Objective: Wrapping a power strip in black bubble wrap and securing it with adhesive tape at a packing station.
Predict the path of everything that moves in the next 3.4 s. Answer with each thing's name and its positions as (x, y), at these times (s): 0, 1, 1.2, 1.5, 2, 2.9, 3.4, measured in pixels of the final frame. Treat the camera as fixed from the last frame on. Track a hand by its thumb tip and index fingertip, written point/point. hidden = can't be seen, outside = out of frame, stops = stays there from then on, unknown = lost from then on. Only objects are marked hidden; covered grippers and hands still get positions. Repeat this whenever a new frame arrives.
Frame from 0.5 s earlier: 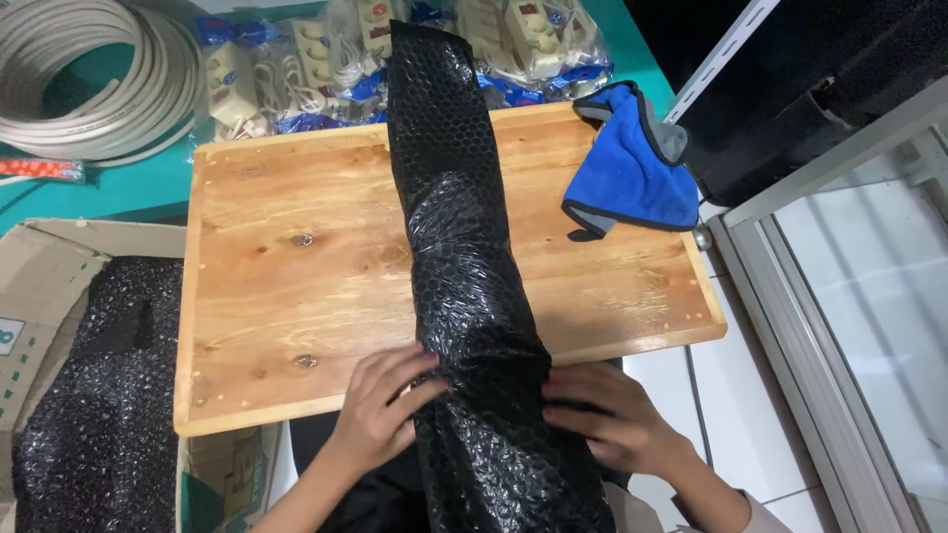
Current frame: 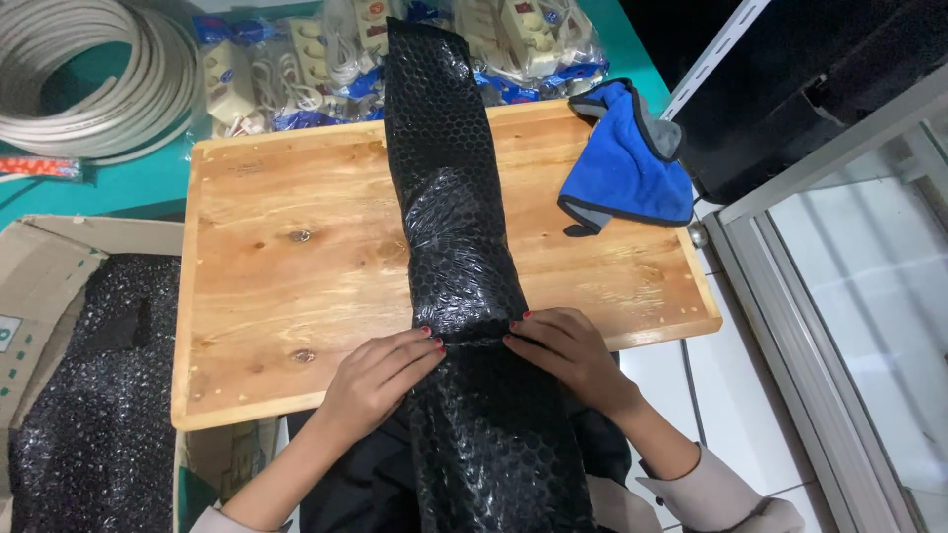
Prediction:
black bubble wrap package: (464, 274) (463, 241) (463, 234) (458, 228) (455, 231) (454, 232) (462, 226)
left hand: (425, 370)/(442, 357) (431, 307)/(443, 324) (424, 307)/(436, 329) (412, 303)/(426, 327) (411, 303)/(411, 325) (418, 358)/(399, 365) (512, 306)/(481, 236)
right hand: (527, 350)/(505, 339) (541, 319)/(537, 336) (536, 297)/(523, 315) (534, 285)/(519, 306) (532, 280)/(517, 299) (530, 284)/(522, 299) (535, 281)/(531, 300)

